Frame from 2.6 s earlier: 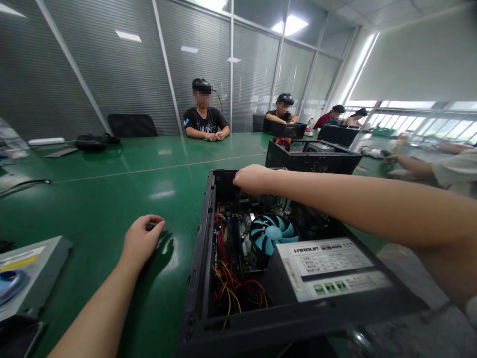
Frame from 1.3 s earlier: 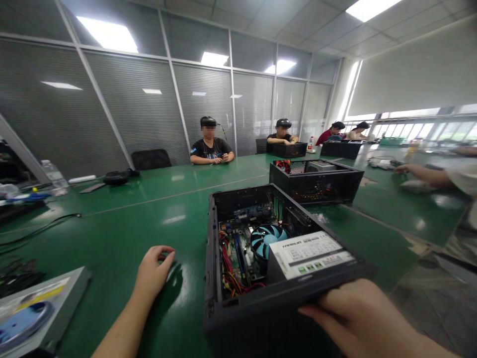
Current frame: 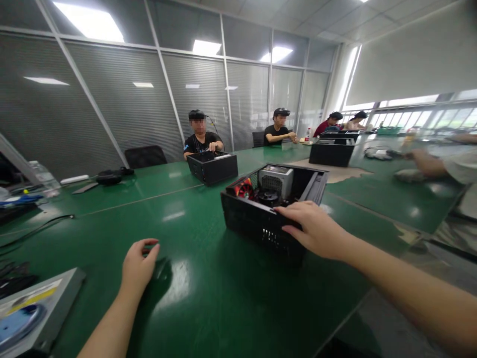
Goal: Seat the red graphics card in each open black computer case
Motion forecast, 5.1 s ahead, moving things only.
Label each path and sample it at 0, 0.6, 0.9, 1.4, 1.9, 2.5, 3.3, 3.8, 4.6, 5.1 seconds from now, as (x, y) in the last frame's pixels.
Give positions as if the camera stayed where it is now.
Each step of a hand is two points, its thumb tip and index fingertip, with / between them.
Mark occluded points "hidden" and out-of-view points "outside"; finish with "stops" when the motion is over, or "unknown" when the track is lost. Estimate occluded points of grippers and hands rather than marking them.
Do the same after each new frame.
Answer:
black computer case with mesh panel: (274, 207) (284, 261) (284, 261) (284, 261) (284, 261) (284, 261) (284, 261) (273, 252) (208, 167) (208, 167)
red graphics card: (244, 189) (244, 189) (239, 280) (268, 271) (286, 236) (277, 243) (280, 279) (280, 279) hidden hidden
black computer case with yellow fan sticker: hidden hidden hidden hidden hidden hidden (387, 163) (387, 163) (305, 168) (308, 168)
left hand: (159, 245)/(157, 243) (164, 250)/(163, 248) (164, 250)/(164, 248) (168, 249)/(167, 248) (168, 249)/(167, 248) (168, 249)/(167, 248) (167, 251)/(167, 250) (167, 250)/(167, 252) (173, 249)/(172, 252) (171, 254)/(174, 252)
right hand: (284, 224)/(274, 211) (307, 268)/(264, 229) (252, 265)/(200, 268) (279, 274)/(257, 286) (284, 241)/(276, 222) (270, 262)/(264, 238) unknown

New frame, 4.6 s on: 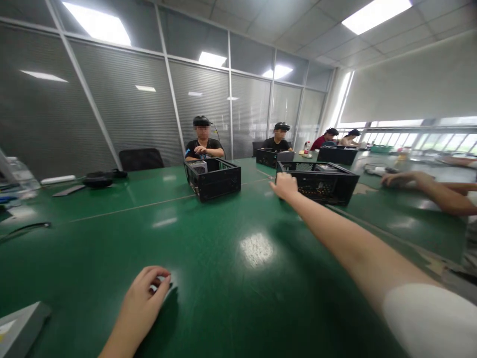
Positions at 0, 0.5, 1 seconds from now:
right hand: (271, 183)/(280, 179) (323, 183)/(331, 173) (318, 181)/(326, 173)

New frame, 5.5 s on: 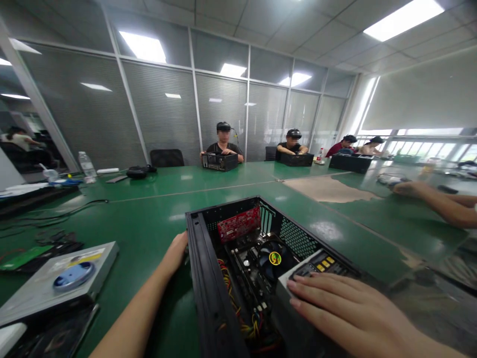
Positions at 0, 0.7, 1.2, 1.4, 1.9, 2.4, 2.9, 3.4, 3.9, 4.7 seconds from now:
black computer case with yellow fan sticker: (268, 278) (237, 196) (227, 168) stops
left hand: (192, 234)/(196, 235) (170, 227)/(177, 231) (167, 229)/(169, 228) (171, 229)/(174, 229) (180, 229)/(183, 231) (187, 232)/(188, 233) (187, 232)/(189, 233) (194, 236)/(192, 236) (193, 236)/(191, 233) (192, 236)/(190, 233)

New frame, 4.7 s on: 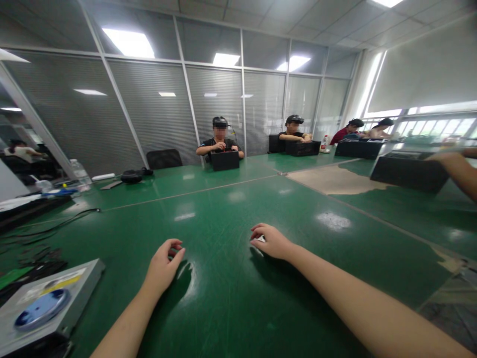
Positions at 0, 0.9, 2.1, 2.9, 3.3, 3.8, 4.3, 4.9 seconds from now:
left hand: (184, 249)/(182, 245) (172, 241)/(180, 242) (121, 247)/(163, 230) (180, 247)/(162, 233) (185, 252)/(174, 232) (192, 258)/(179, 236) (194, 258)/(180, 238) (189, 253)/(179, 240)
right hand: (253, 243)/(252, 242) (274, 209)/(249, 216) (287, 208)/(253, 213) (254, 236)/(250, 221) (249, 243)/(249, 226) (245, 250)/(246, 230) (244, 263)/(243, 230) (251, 245)/(245, 226)

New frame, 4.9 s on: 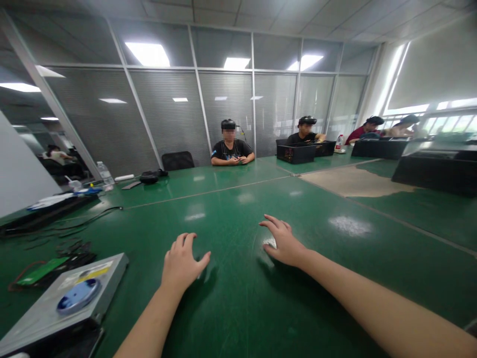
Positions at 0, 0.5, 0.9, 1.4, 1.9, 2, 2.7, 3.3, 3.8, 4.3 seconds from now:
black computer case with teal fan: hidden (394, 180) (394, 180) (322, 187) (337, 217) (356, 243) (328, 311) stops
small dark graphics card: hidden hidden hidden hidden hidden hidden (256, 247) (256, 247) (259, 245) (253, 218)
right hand: (267, 246)/(261, 226) (268, 245)/(261, 229) (283, 206)/(284, 192) (323, 182)/(337, 183) (315, 212)/(327, 206) (298, 224)/(311, 223) (297, 307)/(274, 244) (290, 327)/(260, 245) (264, 249)/(257, 245) (270, 213)/(265, 211)

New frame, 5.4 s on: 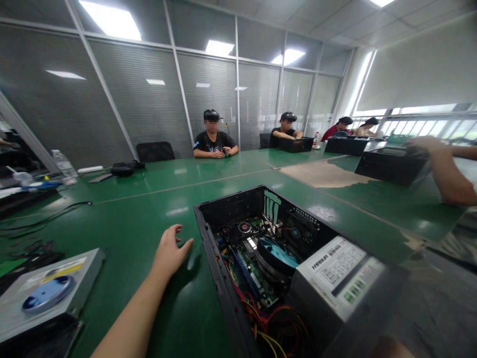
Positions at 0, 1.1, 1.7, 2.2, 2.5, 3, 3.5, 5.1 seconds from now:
black computer case with mesh panel: hidden (358, 160) (358, 160) (281, 171) (283, 182) (286, 199) (276, 274) (276, 274)
red graphics card: hidden hidden hidden hidden hidden (267, 176) (227, 227) (238, 206)
left hand: (192, 238)/(183, 227) (180, 236)/(174, 227) (188, 239)/(183, 232) (188, 237)/(183, 230) (191, 236)/(187, 229) (194, 236)/(189, 229) (179, 233)/(176, 230) (186, 237)/(186, 231)

